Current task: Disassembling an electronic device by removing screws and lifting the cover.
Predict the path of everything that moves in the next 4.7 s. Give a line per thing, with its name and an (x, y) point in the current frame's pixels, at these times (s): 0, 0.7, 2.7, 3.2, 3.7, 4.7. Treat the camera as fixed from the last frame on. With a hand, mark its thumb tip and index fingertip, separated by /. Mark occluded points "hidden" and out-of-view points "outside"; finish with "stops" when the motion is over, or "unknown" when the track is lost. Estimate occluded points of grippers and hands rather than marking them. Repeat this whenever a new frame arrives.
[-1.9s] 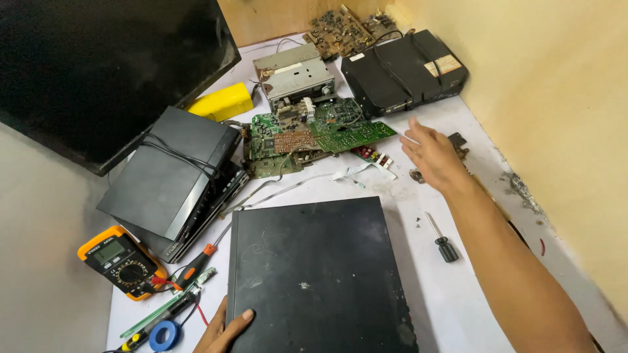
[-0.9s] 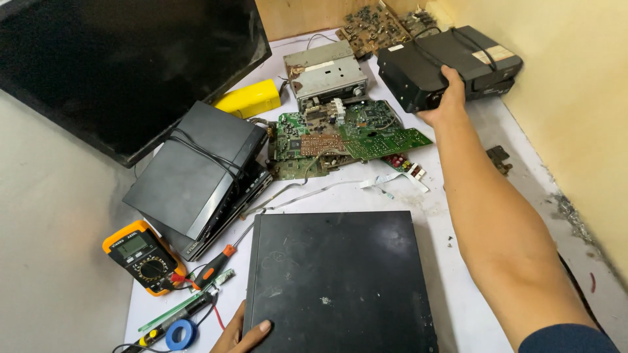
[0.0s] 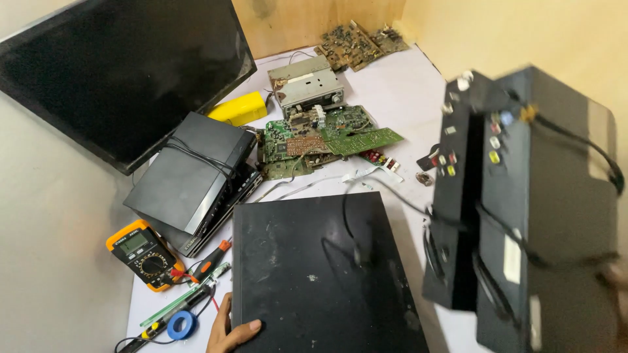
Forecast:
large black DVD player: (319, 279) (184, 219) (463, 68) (454, 75) (438, 87) (434, 78)
black Matrix set-top box with orange label: (554, 211) (469, 296) (385, 276) (385, 276) (400, 287) (402, 276)
plain black set-top box with power cord: (456, 196) (387, 286) (363, 242) (363, 242) hidden hidden
left hand: (259, 313)/(252, 293) (97, 323)/(84, 299) (391, 66)/(384, 72) (377, 77)/(377, 84) (370, 80)/(355, 93) (377, 65)/(343, 71)
right hand: (611, 249)/(578, 225) outside/(560, 347) unknown

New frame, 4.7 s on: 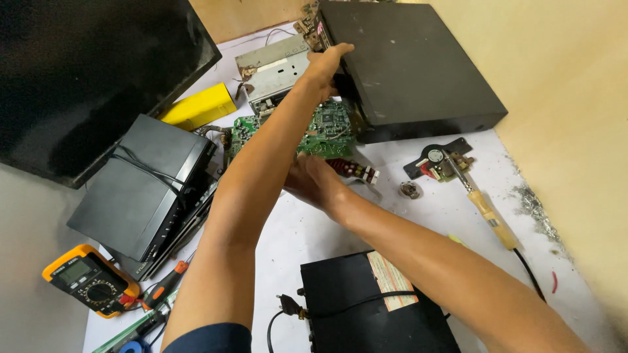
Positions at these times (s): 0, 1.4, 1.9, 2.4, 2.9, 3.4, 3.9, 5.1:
large black DVD player: (410, 69) (408, 60) (412, 62) (408, 68) (410, 76) (405, 77) (407, 82) (407, 82)
black Matrix set-top box with orange label: (373, 309) (373, 309) (373, 309) (373, 309) (373, 309) (373, 309) (373, 309) (406, 340)
light green circuit board: (324, 147) (324, 147) (324, 147) (300, 171) stops
green circuit board with chips and white connectors: (326, 121) (317, 117) (317, 118) (254, 133) (252, 142) stops
left hand: (350, 45)/(316, 53) (355, 30)/(354, 46) (354, 28)/(334, 39) (353, 51)/(311, 56) (349, 76)/(322, 63) (328, 92)/(332, 93) (310, 90)/(318, 90) outside/(272, 335)
right hand: (311, 163)/(297, 184) (320, 113)/(339, 91) (332, 101)/(350, 93) (289, 131)/(292, 108) (321, 224)/(322, 201) (395, 265)/(391, 224) (423, 220)/(423, 185) outside

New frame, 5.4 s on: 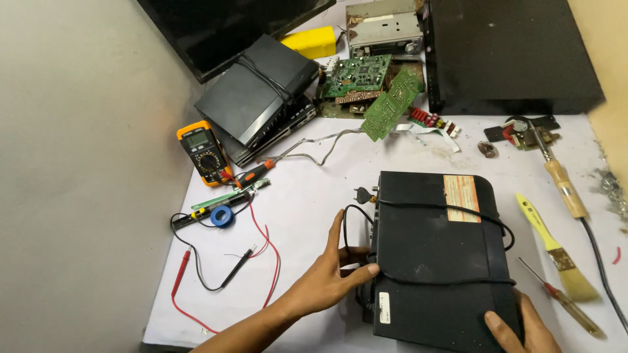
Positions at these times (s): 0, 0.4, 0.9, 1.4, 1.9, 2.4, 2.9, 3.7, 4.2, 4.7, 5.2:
black Matrix set-top box with orange label: (444, 260) (389, 212) (351, 200) (349, 198) (370, 195) (392, 138) (431, 63) (496, 6) (510, 19) (508, 38) (508, 38)
plain black set-top box with power cord: (371, 279) (342, 263) (420, 177) (420, 177) (420, 177) (420, 177) (367, 198) (362, 199) (362, 199) (363, 197) (378, 195)
left hand: (376, 267)/(342, 208) (340, 191)/(323, 153) (293, 144)/(290, 129) (299, 223)/(283, 203) (296, 218)/(291, 182) (282, 179)/(290, 161) (322, 206)/(318, 189) (316, 201)/(281, 168) (316, 202)/(279, 166) (315, 199)/(288, 168) (303, 191)/(301, 171)
right hand: (487, 304)/(499, 289) (413, 283)/(421, 256) (381, 293)/(374, 277) (417, 201)/(424, 193) (446, 219)/(440, 197) (473, 171)/(455, 149) (519, 102)/(494, 84) (534, 26)/(531, 45) (516, 41)/(512, 52) (414, 186)/(433, 163) (428, 185)/(426, 168)

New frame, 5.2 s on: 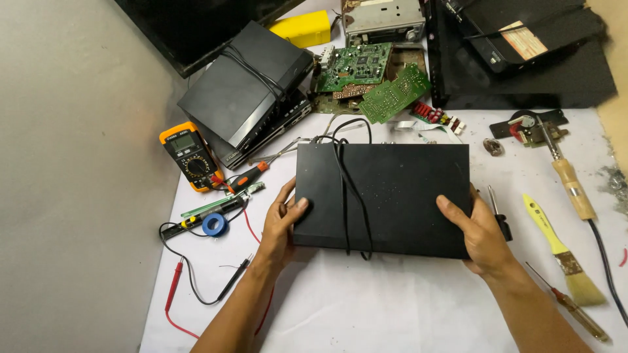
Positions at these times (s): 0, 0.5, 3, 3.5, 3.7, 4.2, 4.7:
plain black set-top box with power cord: (383, 199) (368, 256) (386, 228) (371, 212) (364, 210) (338, 203) (333, 203)
stubby black-handled screwdriver: (499, 218) (499, 218) (499, 218) (499, 218) (499, 218) (499, 218) (510, 209)
left hand: (304, 200)/(300, 176) (263, 131)/(331, 134) outside (290, 195)/(287, 219) (300, 210)/(310, 208) (272, 206)/(279, 207) (267, 205)/(276, 204)
right hand: (441, 195)/(437, 174) (423, 221)/(412, 200) (447, 199)/(429, 180) (427, 193)/(415, 184) (424, 190)/(407, 181) (497, 212)/(506, 192) (504, 223)/(517, 208)

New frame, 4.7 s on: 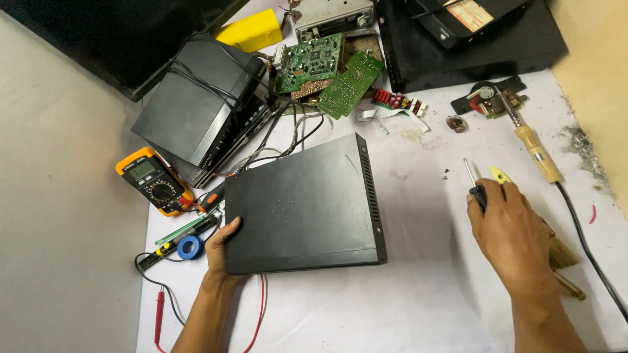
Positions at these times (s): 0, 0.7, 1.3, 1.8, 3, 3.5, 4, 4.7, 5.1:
plain black set-top box with power cord: (304, 208) (316, 217) (303, 208) (305, 207) (307, 210) (314, 217) (311, 212) stops
stubby black-handled screwdriver: (476, 188) (461, 207) (442, 231) (437, 232) (437, 233) (439, 236) (439, 228) (439, 223) (440, 223)
left hand: (239, 220)/(249, 218) (252, 215)/(254, 189) (235, 209)/(239, 195) (235, 211)/(240, 197) (237, 210)/(243, 196) (248, 213)/(252, 192) (246, 213)/(249, 194) (247, 211)/(252, 192) (252, 212)/(252, 189)
right hand: (473, 203)/(483, 185) (451, 205)/(447, 208) (431, 226)/(428, 230) (426, 225)/(423, 230) (429, 226)/(425, 232) (425, 216)/(430, 242) (427, 220)/(426, 236) (427, 234)/(416, 222) (424, 229)/(421, 222)

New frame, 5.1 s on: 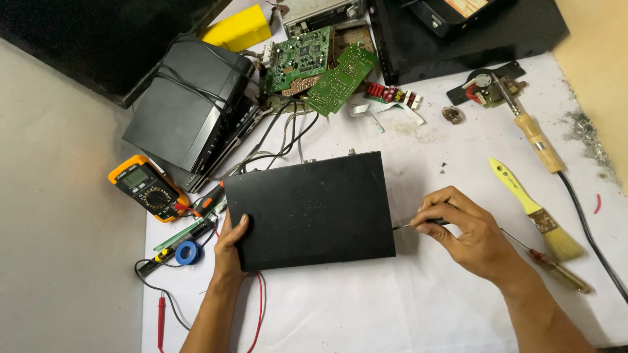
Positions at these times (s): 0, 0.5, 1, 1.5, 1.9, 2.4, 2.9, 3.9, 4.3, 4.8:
stubby black-handled screwdriver: (434, 222) (433, 214) (439, 211) (426, 215) (421, 212) (417, 210) (415, 210) (414, 209) (411, 208) (416, 203)
left hand: (246, 215)/(246, 192) (236, 215)/(237, 197) (247, 204)/(236, 182) (293, 216)/(286, 184) (378, 192)/(361, 150) (383, 190)/(364, 141) (380, 190)/(369, 149) (382, 217)/(380, 210) (383, 216)/(383, 211) (392, 211)/(392, 207)
right hand: (420, 226)/(416, 220) (425, 213)/(418, 206) (426, 206)/(425, 199) (415, 218)/(414, 205) (413, 212)/(409, 207) (407, 213)/(405, 209) (409, 212)/(406, 209) (404, 215)/(401, 196) (405, 209)/(405, 205) (411, 212)/(412, 195)

